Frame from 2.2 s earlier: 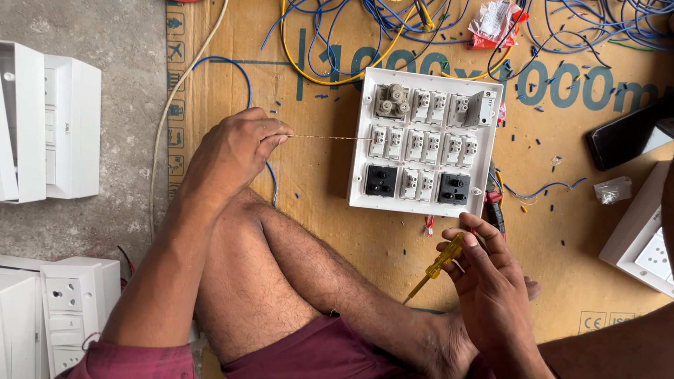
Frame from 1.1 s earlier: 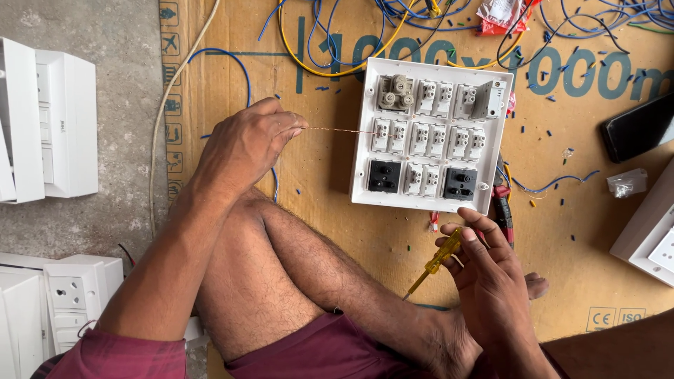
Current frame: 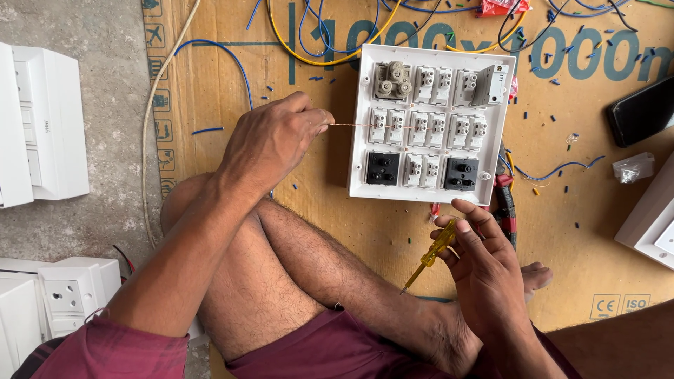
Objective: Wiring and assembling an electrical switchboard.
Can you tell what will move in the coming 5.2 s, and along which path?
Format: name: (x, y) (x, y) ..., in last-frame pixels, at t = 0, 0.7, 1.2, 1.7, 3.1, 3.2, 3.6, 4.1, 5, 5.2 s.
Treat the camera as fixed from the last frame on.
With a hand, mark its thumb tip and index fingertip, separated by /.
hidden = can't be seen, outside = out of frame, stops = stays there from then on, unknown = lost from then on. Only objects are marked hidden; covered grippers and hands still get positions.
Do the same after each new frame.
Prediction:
yellow tester screwdriver: (432, 254) (435, 252) (456, 188) (452, 175) (448, 182) (450, 184) (472, 209) (473, 197) (466, 180) (470, 186)
blue wire with stripped copper end: (330, 124) (333, 122) (333, 123) (334, 124) (340, 123) (342, 124) (356, 118) (351, 121) (355, 117) (357, 118)
left hand: (323, 129)/(326, 118) (325, 126)/(327, 118) (325, 128)/(330, 120) (327, 127)/(330, 120) (331, 127)/(336, 117) (333, 129)/(337, 119) (352, 117)/(343, 118) (348, 129)/(344, 117) (353, 124)/(352, 113) (354, 124)/(353, 113)
right hand: (465, 224)/(456, 205) (467, 222)/(458, 204) (481, 217)/(482, 209) (472, 202)/(473, 199) (463, 206)/(465, 206) (466, 209)/(468, 209) (492, 237)/(493, 236) (495, 221)/(497, 220) (484, 204)/(484, 202) (488, 209)/(489, 208)

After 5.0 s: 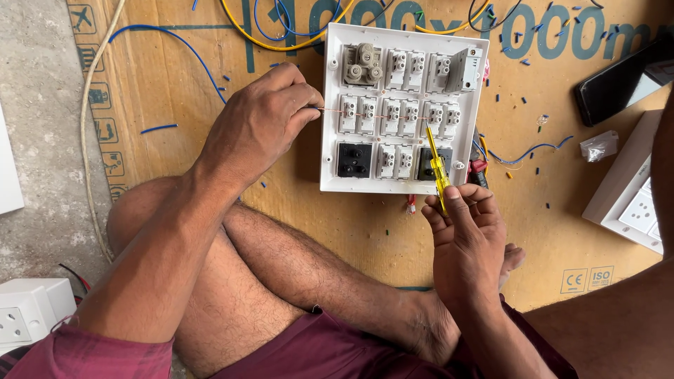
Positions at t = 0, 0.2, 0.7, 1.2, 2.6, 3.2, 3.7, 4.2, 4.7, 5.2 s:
yellow tester screwdriver: (438, 169) (442, 175) (447, 167) (457, 173) (440, 172) (444, 168) (458, 190) (503, 189) (463, 168) (458, 167)
blue wire with stripped copper end: (319, 108) (321, 109) (318, 109) (318, 114) (323, 113) (324, 113) (331, 111) (337, 108) stops
left hand: (317, 117)/(315, 104) (318, 116)/(316, 104) (317, 116)/(315, 103) (317, 119)/(311, 111) (321, 120)/(312, 110) (321, 123)/(315, 110) (329, 120)/(327, 109) (336, 112)/(332, 107) stops
right hand: (457, 194)/(456, 191) (461, 198)/(461, 197) (462, 190)/(468, 190) (474, 198)/(480, 198) (455, 196)/(456, 197) (459, 193)/(460, 194) (476, 220)/(481, 221) (520, 216)/(524, 216) (478, 194)/(483, 197) (472, 194)/(474, 195)

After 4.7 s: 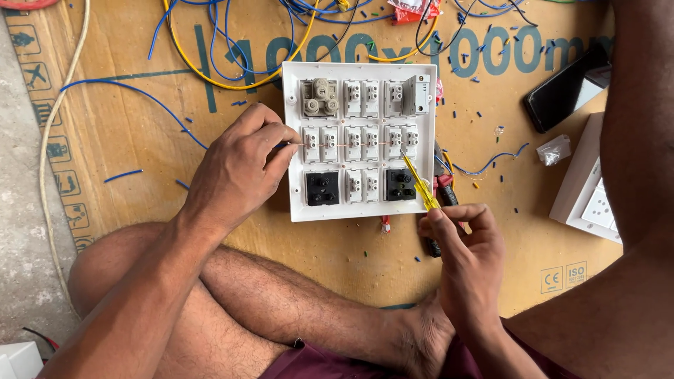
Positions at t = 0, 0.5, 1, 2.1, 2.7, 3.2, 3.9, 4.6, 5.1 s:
yellow tester screwdriver: (422, 189) (419, 189) (418, 191) (460, 159) (436, 126) (431, 112) (427, 111) (454, 125) (441, 183)
right hand: (439, 214)/(445, 215) (434, 213)/(436, 214) (434, 217)/(437, 218) (480, 170)/(494, 165) (453, 122)/(446, 89) (452, 98)/(446, 64) (450, 94)/(436, 63) (481, 112)/(474, 87) (445, 191)/(464, 187)

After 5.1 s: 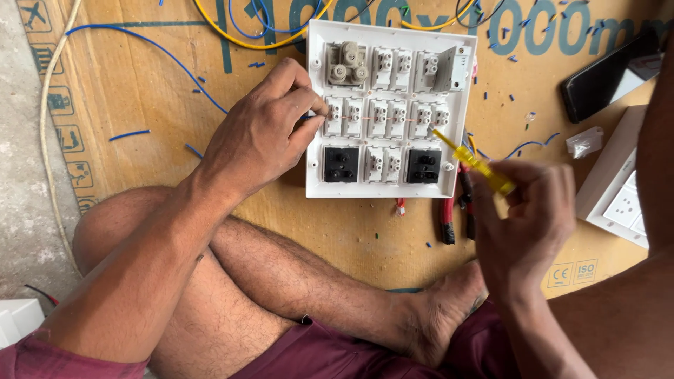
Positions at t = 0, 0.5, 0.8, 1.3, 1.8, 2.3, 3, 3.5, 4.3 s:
yellow tester screwdriver: (473, 162) (445, 170) (443, 168) (451, 180) (508, 180) (548, 127) (533, 117) (515, 118) (508, 115)
blue wire with stripped copper end: (320, 114) (321, 114) (320, 114) (320, 114) (331, 114) (334, 113) (336, 112) (335, 111) (331, 116)
left hand: (322, 123)/(317, 116) (322, 122)/(317, 117) (323, 123)/(317, 117) (322, 126)/(321, 113) (331, 121)/(329, 109) (330, 121)/(333, 108) (331, 121)/(334, 108) (330, 121)/(332, 109) (328, 123)/(328, 111)
right hand: (476, 171)/(498, 169) (446, 191)/(458, 171) (444, 192)/(451, 175) (452, 205)/(460, 190) (521, 199)/(529, 189) (570, 147)/(600, 132) (553, 118)/(575, 95) (503, 118)/(540, 83) (511, 114)/(561, 54)

